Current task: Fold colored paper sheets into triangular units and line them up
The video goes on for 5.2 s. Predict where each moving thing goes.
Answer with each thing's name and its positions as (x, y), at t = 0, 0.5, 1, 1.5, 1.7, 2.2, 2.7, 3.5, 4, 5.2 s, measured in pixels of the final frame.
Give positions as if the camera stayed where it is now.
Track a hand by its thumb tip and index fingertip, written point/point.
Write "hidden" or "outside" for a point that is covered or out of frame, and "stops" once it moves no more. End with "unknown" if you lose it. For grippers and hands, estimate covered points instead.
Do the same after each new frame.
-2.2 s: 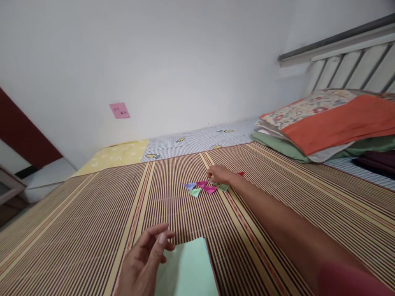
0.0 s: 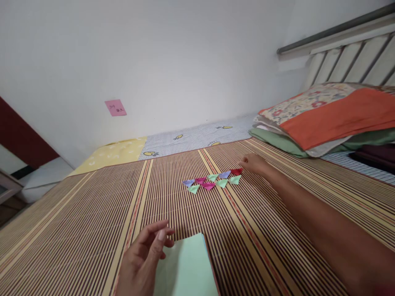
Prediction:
light green paper sheet: (188, 266) (188, 266) (188, 266) (187, 272) (190, 275) (212, 214) (202, 202) (194, 223) (192, 211) (190, 202)
left hand: (167, 229)/(169, 224) (125, 234)/(130, 227) (120, 236)/(128, 228) (122, 234)/(132, 227) (125, 234)/(134, 226) (146, 227)/(153, 222) (182, 206)/(176, 215) (190, 231)/(180, 211) (178, 211)/(180, 222) (195, 217)/(196, 212)
right hand: (239, 166)/(240, 163) (249, 255)/(224, 247) outside outside outside (221, 220)/(228, 222) (216, 199)/(210, 191) unknown

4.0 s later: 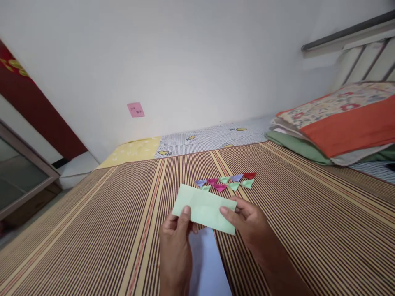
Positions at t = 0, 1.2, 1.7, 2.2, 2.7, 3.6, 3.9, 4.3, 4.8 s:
light green paper sheet: (205, 209) (203, 200) (196, 201) (195, 202) (221, 204) (200, 208) (205, 209) (207, 213) (203, 209)
left hand: (193, 206)/(195, 216) (209, 214)/(209, 209) (204, 211)/(201, 211) (201, 211)/(199, 211) (205, 213)/(210, 226) (197, 212)/(208, 220) (218, 220)/(219, 219) (212, 217)/(222, 229) (206, 214)/(216, 219)
right hand: (220, 206)/(217, 207) (221, 209)/(223, 217) (220, 210)/(224, 214) (215, 219)/(219, 232) (227, 212)/(225, 215) (221, 213)/(220, 224) (224, 211)/(227, 221) (226, 211)/(229, 218) (222, 218)/(222, 225)

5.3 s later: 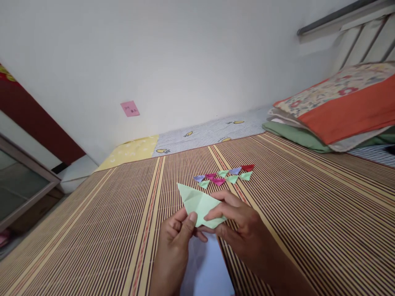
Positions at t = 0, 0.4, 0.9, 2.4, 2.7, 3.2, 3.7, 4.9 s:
light green paper sheet: (201, 206) (200, 200) (205, 199) (202, 199) (197, 202) (217, 205) (220, 201) (200, 205)
left hand: (200, 211)/(207, 215) (194, 208)/(201, 214) (197, 209)/(204, 216) (209, 209)/(203, 208) (204, 207)/(199, 208) (215, 210)/(212, 214) (202, 206)/(212, 215) (204, 208)/(201, 203)
right hand: (212, 221)/(206, 223) (220, 211)/(209, 213) (217, 206)/(218, 216) (216, 204)/(221, 219) (212, 208)/(217, 222) (219, 199)/(222, 210) (223, 195)/(224, 203) (223, 201)/(230, 211)

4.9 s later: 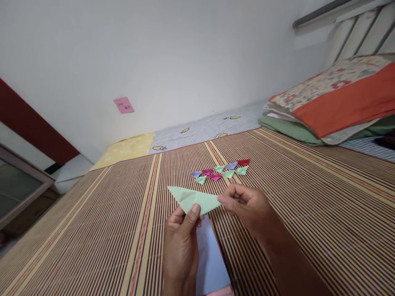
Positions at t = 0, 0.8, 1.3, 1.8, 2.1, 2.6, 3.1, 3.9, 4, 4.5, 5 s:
light green paper sheet: (196, 201) (206, 216) (213, 229) (210, 211) (205, 208) (205, 215) (202, 208) (209, 208) (214, 211) (219, 208) (222, 207)
left hand: (199, 203)/(197, 198) (204, 213)/(207, 219) (209, 224)/(214, 227) (201, 208)/(203, 206) (210, 209)/(197, 189) (198, 208)/(199, 200) (196, 213)/(196, 194) (200, 206)/(203, 211) (206, 209)/(210, 210) (204, 208)/(200, 209) (201, 209)/(210, 208)
right hand: (219, 196)/(226, 205) (221, 191)/(217, 199) (211, 212)/(212, 218) (212, 208)/(218, 218) (212, 201)/(213, 214) (216, 205)/(207, 202) (218, 207)/(203, 207) (213, 198)/(211, 197) (214, 198)/(211, 199) (219, 191)/(219, 200) (221, 190)/(221, 198)

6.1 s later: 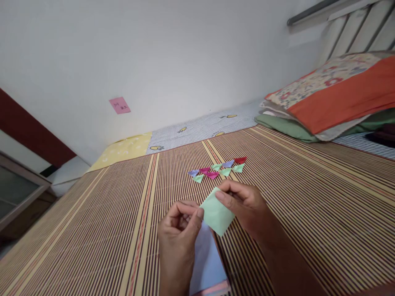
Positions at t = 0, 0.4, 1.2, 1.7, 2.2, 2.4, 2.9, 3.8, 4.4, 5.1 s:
light green paper sheet: (217, 211) (218, 224) (208, 213) (203, 208) (202, 205) (205, 211) (213, 223) (208, 221) (200, 220) (192, 216)
left hand: (202, 208)/(198, 219) (209, 213)/(205, 209) (203, 208)/(203, 198) (196, 205)/(197, 200) (200, 208)/(197, 201) (204, 211)/(202, 208) (207, 216)/(214, 219) (199, 214)/(206, 218) (195, 215)/(201, 210) (181, 201)/(191, 203)
right hand: (215, 193)/(217, 203) (212, 197)/(219, 212) (206, 197)/(211, 211) (207, 194)/(218, 210) (202, 209)/(204, 211) (207, 203)/(215, 215) (203, 200)/(212, 214) (205, 207)/(221, 219) (205, 204)/(222, 219) (204, 212)/(199, 208)

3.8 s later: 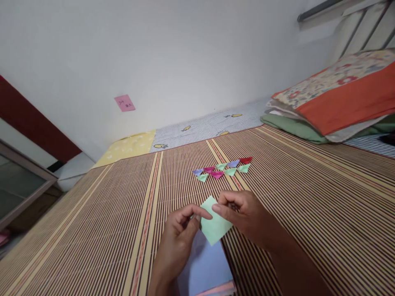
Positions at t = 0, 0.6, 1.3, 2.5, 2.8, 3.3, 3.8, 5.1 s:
light green paper sheet: (215, 220) (206, 218) (198, 214) (196, 214) (199, 218) (197, 216) (199, 219) (207, 231)
left hand: (206, 212)/(212, 217) (201, 213)/(207, 208) (187, 199)/(197, 201) (185, 198)/(196, 200) (186, 197)/(200, 203) (200, 210)/(198, 210) (203, 209)/(201, 217) (208, 217)/(207, 235)
right hand: (212, 206)/(227, 218) (212, 203)/(229, 219) (211, 211)/(206, 207) (204, 227)/(199, 217) (207, 218)/(201, 218) (210, 202)/(211, 213) (207, 204)/(212, 214) (209, 212)/(214, 213)

